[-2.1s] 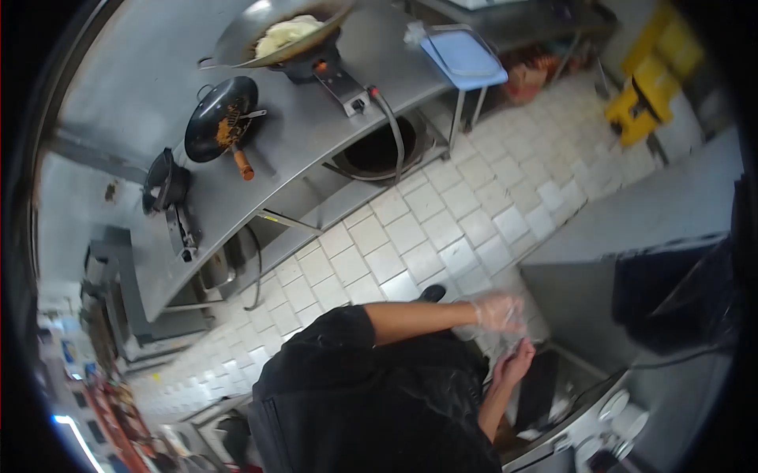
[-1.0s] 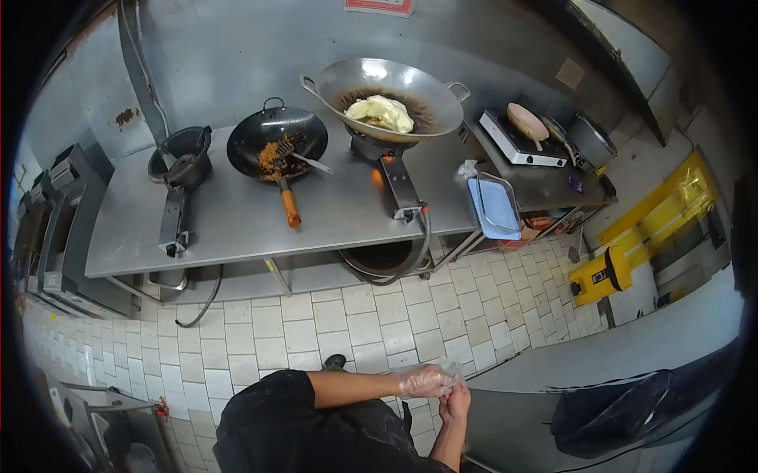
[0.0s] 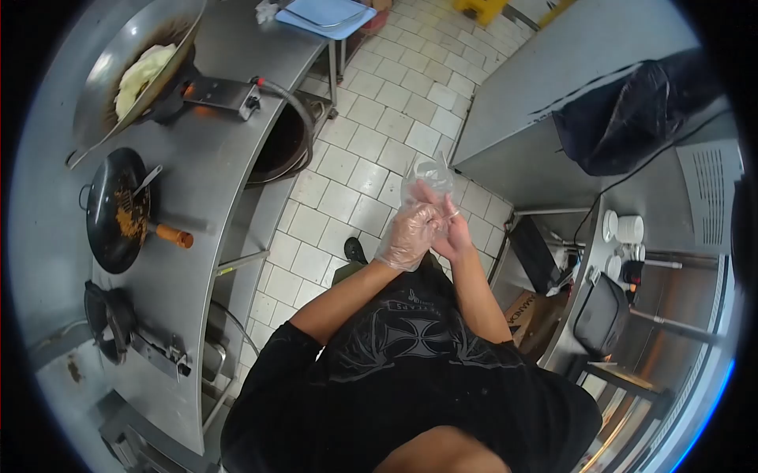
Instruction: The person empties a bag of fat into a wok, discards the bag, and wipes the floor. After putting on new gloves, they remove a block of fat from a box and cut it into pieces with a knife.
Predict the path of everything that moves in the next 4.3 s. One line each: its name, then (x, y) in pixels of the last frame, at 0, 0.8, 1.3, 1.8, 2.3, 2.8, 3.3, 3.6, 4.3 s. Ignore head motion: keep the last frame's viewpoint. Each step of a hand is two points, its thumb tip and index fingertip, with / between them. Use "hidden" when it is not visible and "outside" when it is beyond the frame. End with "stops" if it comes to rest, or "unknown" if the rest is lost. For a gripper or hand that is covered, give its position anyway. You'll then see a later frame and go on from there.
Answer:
left hand: (444, 222)/(441, 214) (485, 281)/(484, 282) (538, 265)/(534, 264) (557, 294)/(556, 294) (567, 314)/(565, 314) (556, 299)/(554, 297) (554, 302)/(550, 300) (547, 313)/(544, 311) (487, 301)/(485, 300)
right hand: (453, 193)/(419, 187) (487, 203)/(473, 192) (549, 250)/(541, 236) (571, 284)/(563, 273) (559, 320)/(550, 316) (562, 301)/(555, 285) (537, 307)/(534, 290) (517, 300)/(516, 296) (533, 329)/(539, 326)

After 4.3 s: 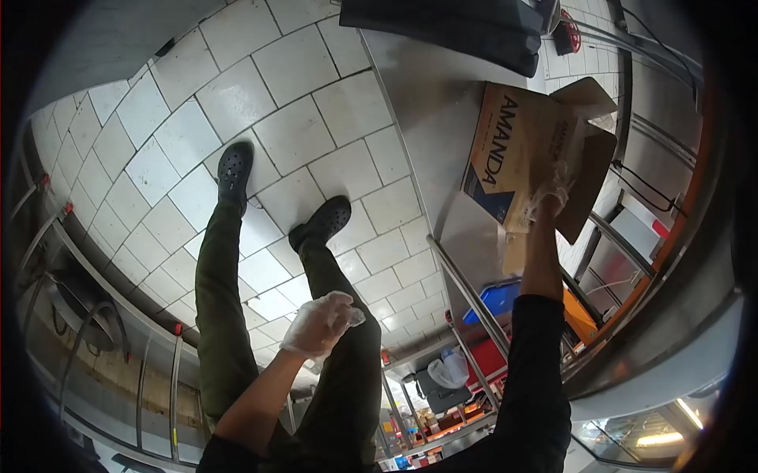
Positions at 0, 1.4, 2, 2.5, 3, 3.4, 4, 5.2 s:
brown AMANDA cardboard box: (539, 160) (538, 162) (486, 198) (487, 207) (348, 234) (282, 246) (276, 250) (276, 250)
plastic-wrapped block of pale fat: (571, 142) (557, 158) (486, 186) (484, 194) (355, 227) (292, 234) (285, 253) (285, 253)
left hand: (350, 313)/(350, 304) (330, 305)/(326, 298) (428, 163)/(413, 126) (445, 143)/(433, 142) (289, 213)/(271, 209) (233, 231)/(221, 222) (250, 186)/(253, 175) (233, 232)/(239, 219)
right hand: (546, 176)/(556, 168) (502, 153)/(513, 160) (433, 224)/(434, 225) (424, 226)/(428, 225) (319, 284)/(322, 278) (293, 270)/(308, 261) (269, 300)/(268, 295) (305, 303)/(309, 300)

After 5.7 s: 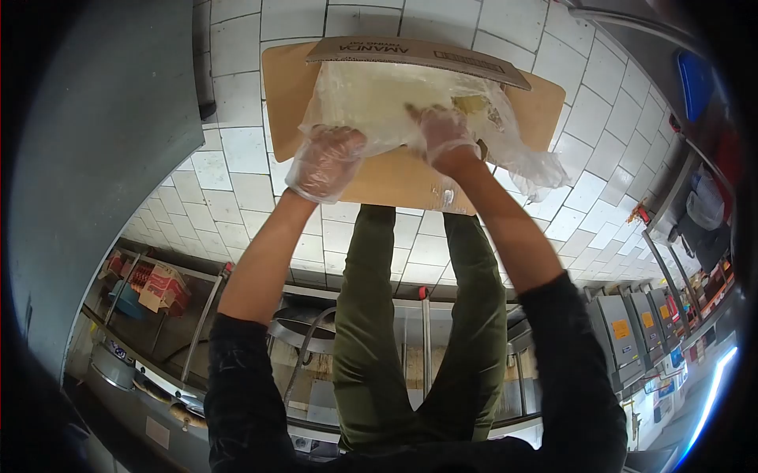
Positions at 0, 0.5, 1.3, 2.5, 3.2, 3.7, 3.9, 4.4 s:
brown AMANDA cardboard box: (409, 118) (409, 118) (409, 118) (426, 116) (394, 110) (364, 125) (385, 113) (352, 115)
plastic-wrapped block of pale fat: (397, 104) (397, 104) (397, 104) (426, 106) (380, 90) (351, 114) (321, 117) (481, 153)
left hand: (357, 155)/(360, 144) (315, 137)/(305, 135) (386, 137)/(382, 123) (345, 134)/(342, 119) (316, 133)/(317, 134) (311, 139)/(297, 157) (356, 156)/(331, 140) (418, 192)/(414, 187)
right hand: (423, 134)/(418, 112) (414, 157)/(413, 153) (505, 133)/(531, 105) (502, 191)/(524, 166) (386, 119)/(381, 119) (352, 144)/(355, 135) (352, 160)/(357, 163) (514, 194)/(516, 191)

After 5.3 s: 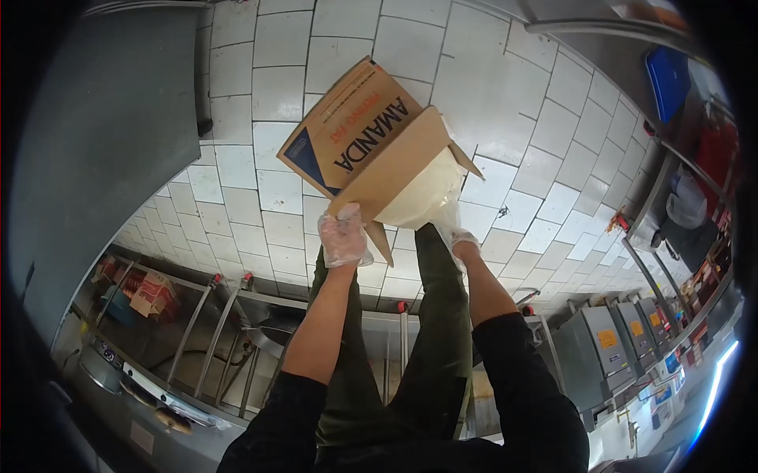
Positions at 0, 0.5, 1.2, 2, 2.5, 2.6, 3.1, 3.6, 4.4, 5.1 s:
brown AMANDA cardboard box: (373, 148) (344, 141) (321, 103) (329, 110) (278, 63) (286, 57) (326, 82) stops
plastic-wrapped block of pale fat: (424, 192) (409, 169) (372, 138) (372, 164) (354, 133) (358, 137) (406, 193) (428, 229) stops
left hand: (345, 210)/(347, 201) (291, 176)/(290, 176) (250, 103)/(255, 97) (354, 108)/(350, 89) (327, 71)/(325, 59) (324, 79)/(322, 74) (416, 255)/(414, 245) (448, 304)/(440, 299) (389, 315)/(388, 299) outside
right hand: (453, 236)/(455, 236) (470, 253)/(468, 246) (400, 170)/(401, 152) (412, 155)/(424, 155) (413, 162)/(426, 156) (417, 168)/(430, 160) (448, 208)/(437, 194) (484, 260)/(470, 247) (467, 278)/(474, 273) outside

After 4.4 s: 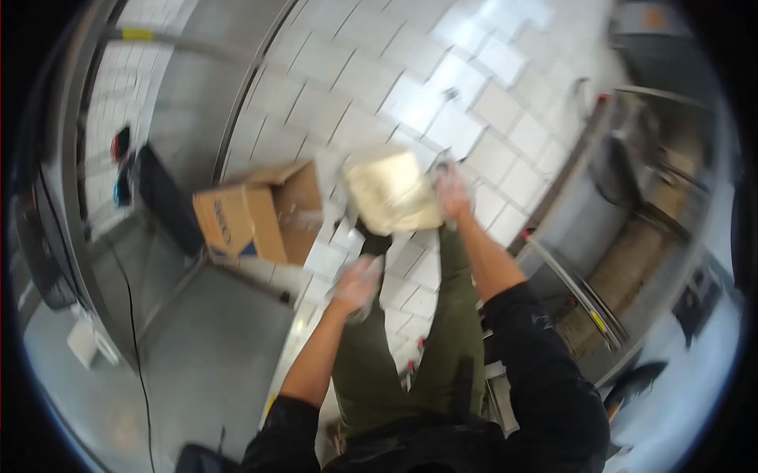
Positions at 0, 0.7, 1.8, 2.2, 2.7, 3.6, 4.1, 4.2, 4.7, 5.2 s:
left hand: (377, 272)/(373, 263) outside/(410, 423) outside outside (275, 472)/(276, 471) (221, 461)/(223, 459) (212, 454)/(215, 452) (207, 452)/(210, 450) (177, 436)/(179, 434) (182, 431)/(185, 431)
right hand: (437, 175)/(450, 163) (457, 466)/(456, 451) outside/(307, 454) (288, 452)/(300, 443) (274, 454)/(274, 450) (223, 450)/(222, 446) (197, 435)/(197, 432) (193, 428)/(192, 424) (147, 419)/(147, 416) (142, 402)/(144, 402)

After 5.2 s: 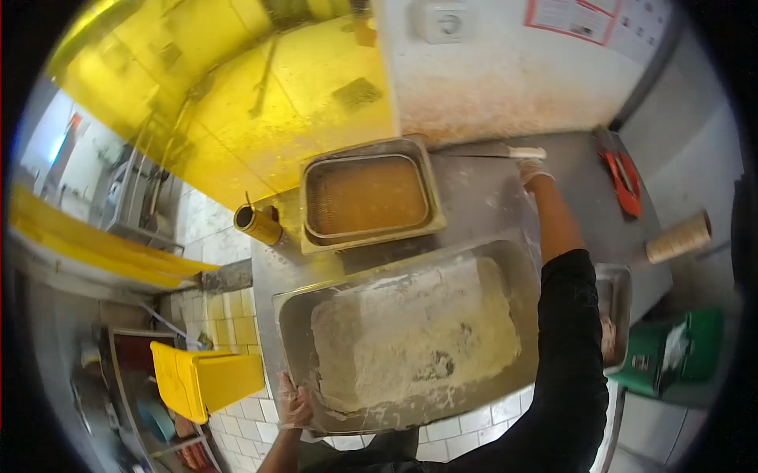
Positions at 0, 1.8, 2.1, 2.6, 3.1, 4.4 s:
long white-handled knife: (491, 154) (312, 413) (256, 441) (212, 457) outside outside
left hand: (299, 384)/(294, 377) outside outside outside outside unknown
right hand: (529, 176)/(522, 164) (334, 440)/(336, 437) (307, 442)/(308, 432) (213, 457)/(218, 453) outside unknown

